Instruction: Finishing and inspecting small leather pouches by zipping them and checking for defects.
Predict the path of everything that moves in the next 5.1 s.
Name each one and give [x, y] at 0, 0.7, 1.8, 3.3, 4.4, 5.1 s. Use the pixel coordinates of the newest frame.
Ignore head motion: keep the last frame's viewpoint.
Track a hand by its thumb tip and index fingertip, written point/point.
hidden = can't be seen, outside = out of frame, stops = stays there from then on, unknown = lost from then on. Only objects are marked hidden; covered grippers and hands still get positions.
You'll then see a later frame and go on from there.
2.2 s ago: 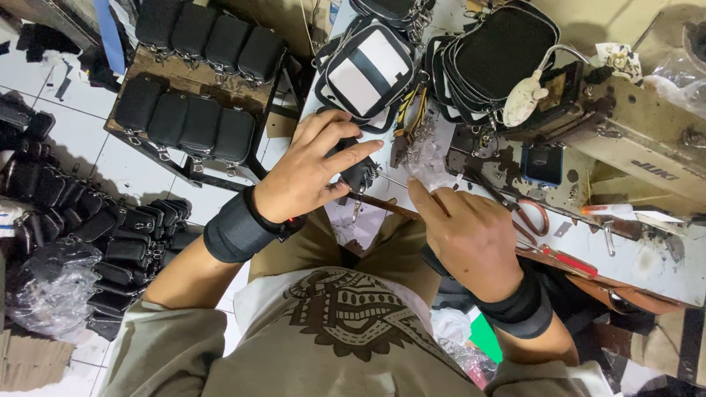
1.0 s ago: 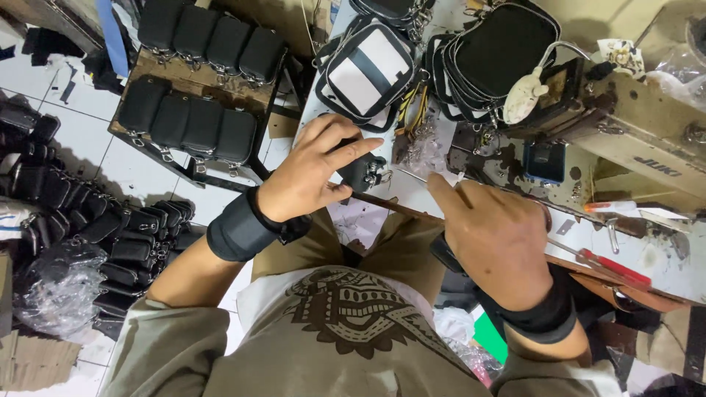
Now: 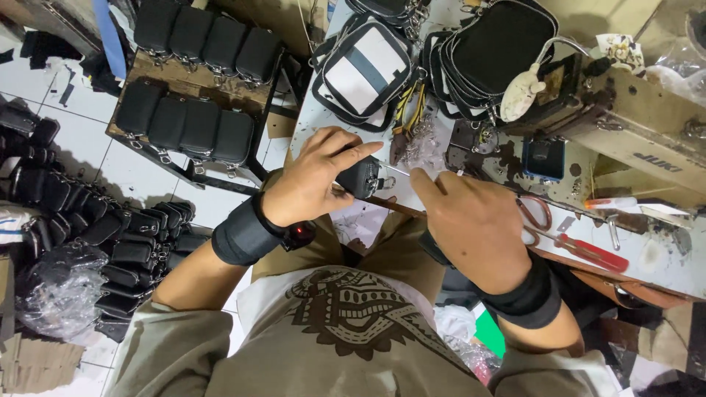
black zippered leather pouch: [356, 174] [354, 173] [354, 162] [331, 162] [284, 203] [158, 139]
long red-handled screwdriver: [502, 215] [483, 200] [471, 225] [427, 201] [359, 182] [376, 178]
left hand: [351, 197]/[379, 144] [352, 197]/[375, 145] [345, 138]/[349, 127] [318, 130]/[330, 142] [275, 194]/[294, 176] [115, 139]/[134, 156]
right hand: [444, 186]/[423, 191] [428, 178]/[416, 182] [426, 207]/[419, 203] [361, 200]/[368, 197] [318, 216]/[317, 207] [337, 184]/[341, 180]

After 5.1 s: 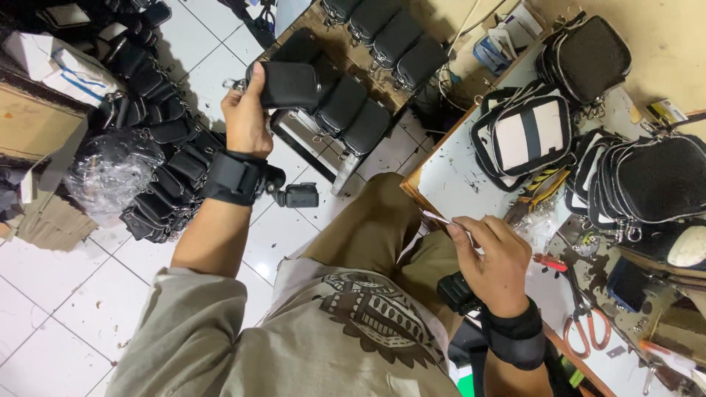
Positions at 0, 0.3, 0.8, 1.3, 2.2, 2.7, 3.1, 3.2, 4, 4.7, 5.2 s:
black zippered leather pouch: [285, 85] [302, 76] [284, 49] [289, 54] [300, 76] [334, 84] [386, 98] stops
long red-handled screwdriver: [495, 240] [492, 250] [494, 257] [493, 259] [527, 287] [530, 273] [520, 262] [522, 271] [540, 282] stops
black zippered pouch with white lining: [531, 135] [531, 135] [531, 135] [531, 135] [531, 135] [531, 135] [531, 135] [529, 132] [601, 199] [545, 236] [539, 233]
left hand: [254, 68]/[256, 89] [285, 78]/[263, 77] [268, 61]/[240, 52] [265, 56]/[249, 50] [304, 62]/[306, 31] [349, 68]/[349, 27] [478, 129]/[472, 108] [488, 127]/[470, 107] [540, 154]/[564, 152] [500, 239]/[524, 230] [493, 245]/[548, 194]
right hand: [451, 225]/[455, 222] [451, 235]/[454, 232] [455, 242]/[458, 238] [454, 246]/[457, 241] [487, 265]/[492, 259] [496, 248]/[494, 249] [502, 250]/[494, 239] [504, 251]/[497, 237] [588, 249]/[631, 232] [563, 233]/[557, 240] [554, 222]/[551, 223]

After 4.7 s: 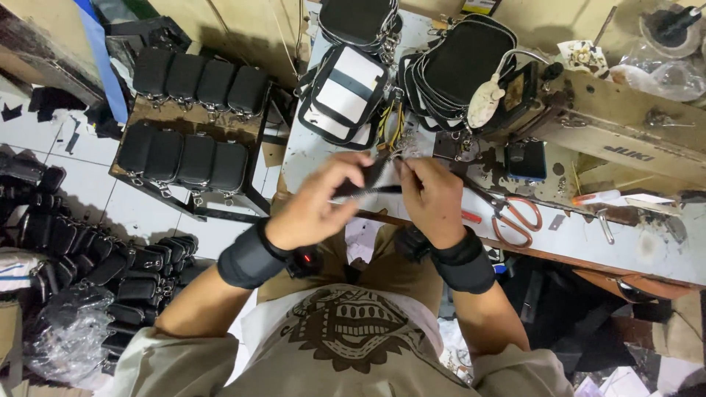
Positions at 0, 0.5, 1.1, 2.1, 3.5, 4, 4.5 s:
black zippered pouch with white lining: [367, 179] [370, 178] [367, 191] [336, 148] [328, 145] [348, 154] [364, 167]
left hand: [358, 200]/[359, 183] [370, 205]/[371, 142] [375, 232]/[372, 142] [350, 142]/[322, 102] [340, 135]/[305, 94] [382, 205]/[360, 124] [402, 227]/[378, 144]
right hand: [403, 164]/[403, 171] [389, 161]/[388, 162] [381, 162]/[362, 155] [359, 193]/[361, 182] [356, 176]/[370, 168] [347, 213]/[367, 156] [361, 212]/[380, 154]

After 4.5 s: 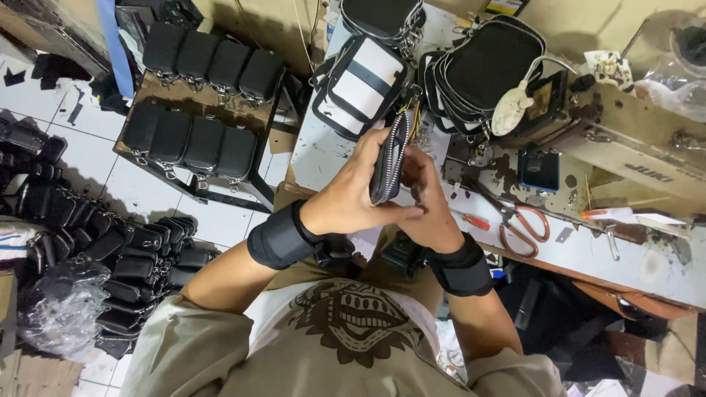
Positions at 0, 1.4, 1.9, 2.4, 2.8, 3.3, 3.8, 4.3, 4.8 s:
black zippered pouch with white lining: [389, 158] [389, 182] [381, 176] [362, 172] [368, 174] [368, 174] [375, 180] [367, 180] [359, 182]
left hand: [424, 220]/[407, 135] [398, 202]/[403, 161] [395, 203]/[391, 156] [383, 201]/[374, 158] [384, 204]/[376, 162] [390, 204]/[377, 154] [389, 212]/[381, 164] [368, 159]/[367, 160] [372, 160]/[374, 150]
right hand: [380, 203]/[404, 145] [398, 164]/[400, 158] [429, 165]/[429, 155] [452, 168]/[448, 168] [445, 173]/[446, 179] [430, 176]/[435, 171] [391, 163]/[392, 166] [396, 157]/[394, 158] [391, 163]/[389, 153]

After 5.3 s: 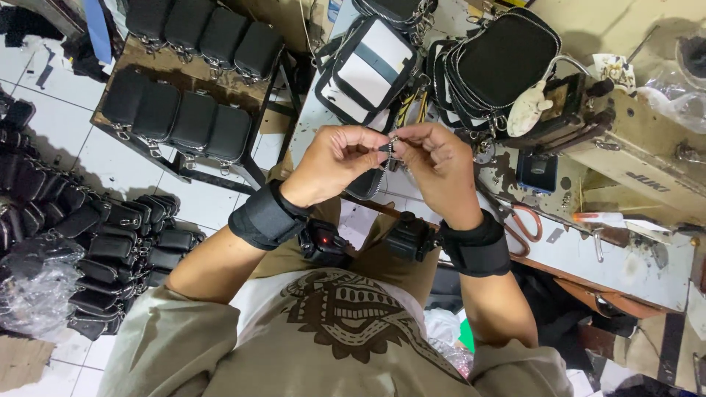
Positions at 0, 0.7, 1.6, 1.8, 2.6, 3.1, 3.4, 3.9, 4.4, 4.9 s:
black zippered pouch with white lining: [370, 174] [366, 176] [367, 170] [369, 171] [382, 158] [377, 176] [376, 177] [375, 179] [372, 180] [367, 182]
small metal zipper slider: [392, 144] [388, 147] [380, 149] [381, 149] [377, 153] [378, 155] [377, 157] [376, 159] [374, 161] [374, 154]
left hand: [381, 158]/[388, 144] [381, 153]/[385, 143] [373, 141]/[374, 145] [374, 142]/[375, 146] [368, 152]/[369, 155] [374, 148]/[375, 155] [372, 147]/[374, 155] [372, 150]/[373, 157] [370, 154]/[371, 158] [371, 160]/[371, 155]
right hand: [397, 147]/[398, 135] [395, 146]/[387, 135] [403, 148]/[396, 150] [402, 148]/[397, 151] [380, 156]/[387, 157] [381, 159]/[383, 159] stops

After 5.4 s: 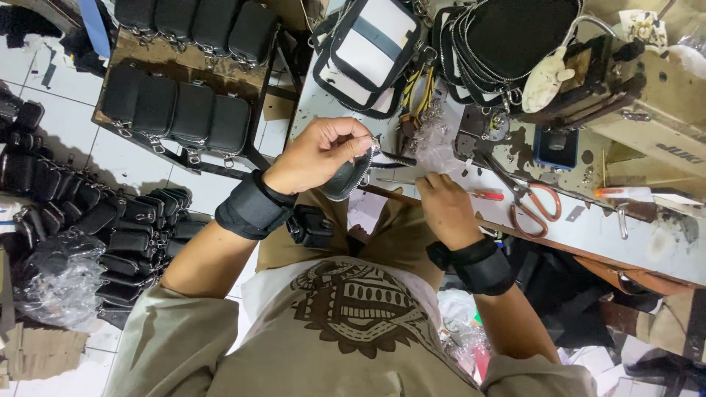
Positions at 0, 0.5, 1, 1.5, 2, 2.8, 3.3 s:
long red-handled screwdriver: [443, 187] [467, 185] [476, 182] [494, 187] [464, 197] [465, 196] [470, 192]
black zippered pouch with white lining: [347, 173] [339, 170] [343, 177] [368, 193] [361, 156] [376, 146] [383, 149]
left hand: [367, 142]/[369, 151] [364, 140]/[362, 153] [373, 146]/[371, 157] [387, 158]/[383, 172] [369, 109]/[365, 128] [392, 178]/[392, 101] [395, 192]/[396, 99]
right hand: [424, 190]/[420, 187] [444, 178]/[435, 167] [442, 165]/[426, 166] [389, 170]/[410, 180] [375, 193]/[394, 199] [372, 193]/[393, 195] [378, 196]/[401, 194]

